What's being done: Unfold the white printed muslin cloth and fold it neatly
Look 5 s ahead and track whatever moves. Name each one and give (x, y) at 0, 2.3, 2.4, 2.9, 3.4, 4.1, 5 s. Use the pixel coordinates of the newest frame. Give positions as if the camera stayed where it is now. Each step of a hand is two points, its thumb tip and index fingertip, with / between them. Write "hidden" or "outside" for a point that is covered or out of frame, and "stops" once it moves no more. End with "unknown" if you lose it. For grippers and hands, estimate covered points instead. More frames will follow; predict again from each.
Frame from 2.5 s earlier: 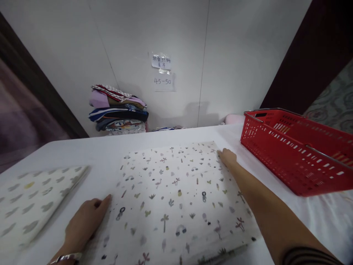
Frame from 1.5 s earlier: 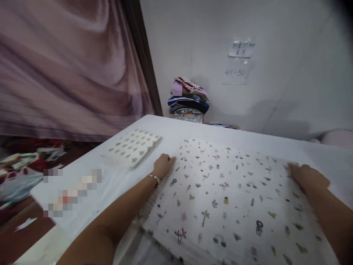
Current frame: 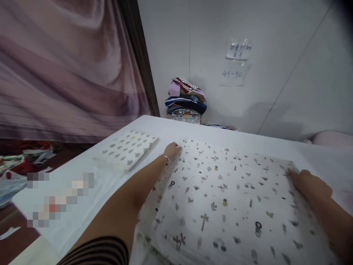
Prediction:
white printed muslin cloth: (233, 193) (231, 210) (229, 211) (219, 203) (216, 201) (206, 240) (204, 235)
left hand: (181, 148)/(177, 147) (154, 187)/(152, 188) (157, 186)/(155, 186) (157, 186)/(155, 187) (157, 186)/(156, 187) (156, 186)/(156, 182) (154, 182)/(156, 189)
right hand: (290, 168)/(299, 175) (281, 252)/(280, 246) (240, 226)/(240, 224) (171, 172)/(163, 170) (168, 172)/(165, 172) (165, 172)/(163, 174) (168, 176)/(164, 178)

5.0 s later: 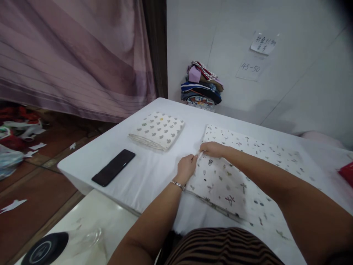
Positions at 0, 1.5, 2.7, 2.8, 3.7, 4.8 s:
white printed muslin cloth: (248, 191) (248, 189) (248, 188) (248, 188) (247, 186) (245, 178)
right hand: (205, 153)/(200, 155) (203, 154)/(198, 156) (202, 157)/(197, 158) (203, 158)/(198, 158) (201, 156)/(197, 159) (205, 146)/(201, 148)

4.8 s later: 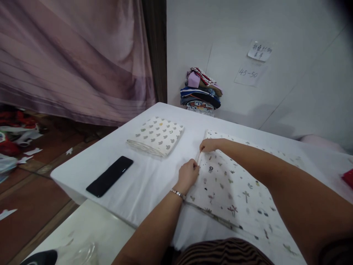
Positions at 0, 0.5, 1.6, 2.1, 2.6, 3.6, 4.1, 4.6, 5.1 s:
white printed muslin cloth: (248, 185) (249, 184) (249, 185) (248, 187) (247, 186) (243, 176) (239, 177) stops
left hand: (197, 167)/(197, 167) (198, 167)/(198, 167) (197, 167)/(197, 168) (197, 167)/(196, 167) (191, 166)/(190, 160) (196, 156)/(195, 158) stops
right hand: (205, 151)/(201, 154) (204, 152)/(198, 154) (205, 155)/(204, 156) (203, 156)/(200, 155) (198, 154)/(197, 154) (204, 147)/(199, 147) (209, 133)/(204, 134) (209, 136)/(205, 136) (210, 136)/(208, 137)

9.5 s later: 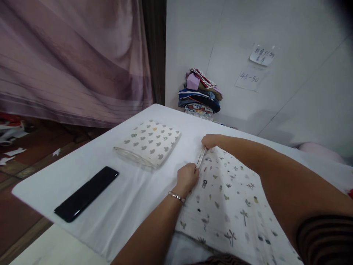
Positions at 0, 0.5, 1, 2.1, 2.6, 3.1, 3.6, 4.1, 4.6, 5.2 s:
white printed muslin cloth: (242, 193) (240, 192) (239, 192) (237, 193) (237, 193) (235, 193) (232, 191) (235, 190) (236, 190) (230, 190)
left hand: (196, 169)/(195, 172) (193, 166)/(192, 170) (191, 167)/(190, 170) (194, 152)/(194, 155) (192, 150)/(193, 151) (195, 151)/(194, 151) stops

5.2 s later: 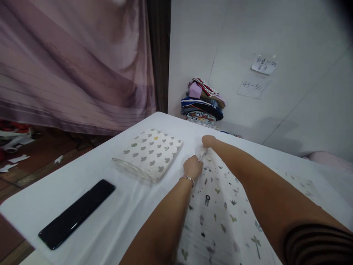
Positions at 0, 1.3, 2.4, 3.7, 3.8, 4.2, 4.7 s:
right hand: (201, 145)/(203, 143) (203, 144)/(203, 141) (202, 148)/(198, 150) (206, 151)/(203, 151) (205, 150)/(203, 151) (204, 150)/(202, 148) unknown

